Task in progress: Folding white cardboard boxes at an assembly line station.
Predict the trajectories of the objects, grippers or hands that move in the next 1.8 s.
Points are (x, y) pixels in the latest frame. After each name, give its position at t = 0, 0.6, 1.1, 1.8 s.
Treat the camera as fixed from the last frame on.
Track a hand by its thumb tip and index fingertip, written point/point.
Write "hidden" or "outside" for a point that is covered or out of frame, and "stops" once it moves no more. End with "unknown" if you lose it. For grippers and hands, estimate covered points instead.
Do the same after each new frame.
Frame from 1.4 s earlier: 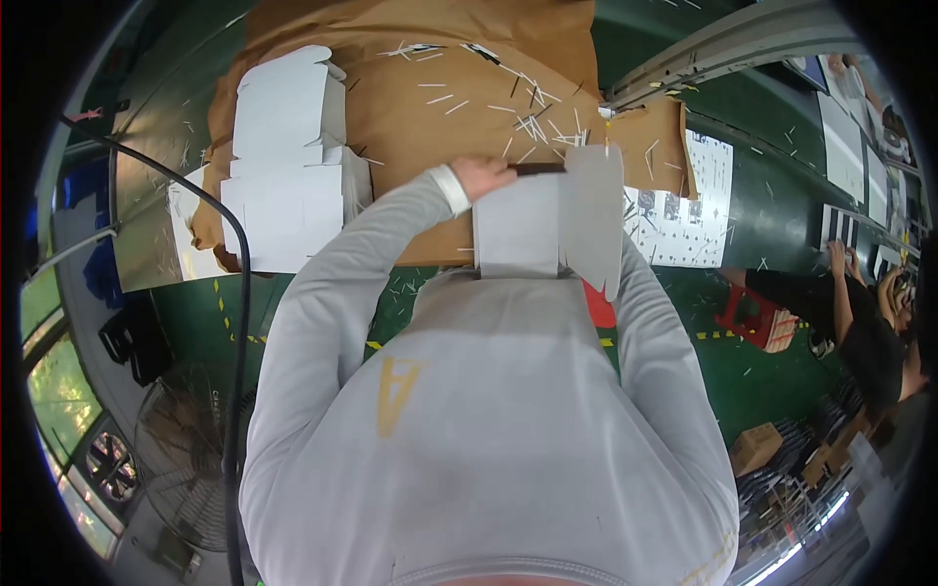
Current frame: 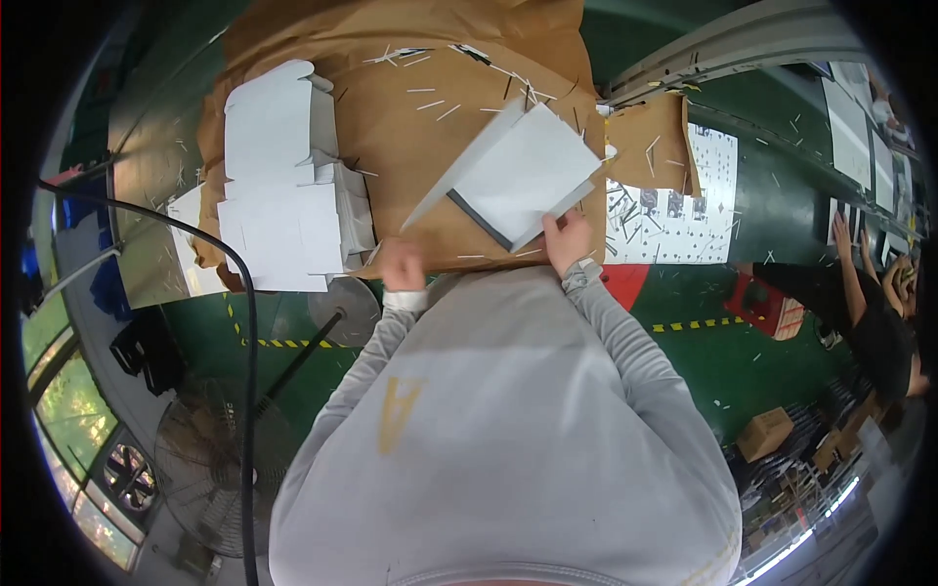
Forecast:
partly folded white cardboard box: (519, 176) (515, 201) (515, 208) (520, 210)
left hand: (409, 250)/(415, 247) (472, 155)/(486, 161) (478, 160)/(491, 176) (478, 152)/(491, 159)
right hand: (542, 217)/(550, 218) (562, 209)/(566, 174) (558, 199)/(557, 188) (557, 193)/(548, 154)

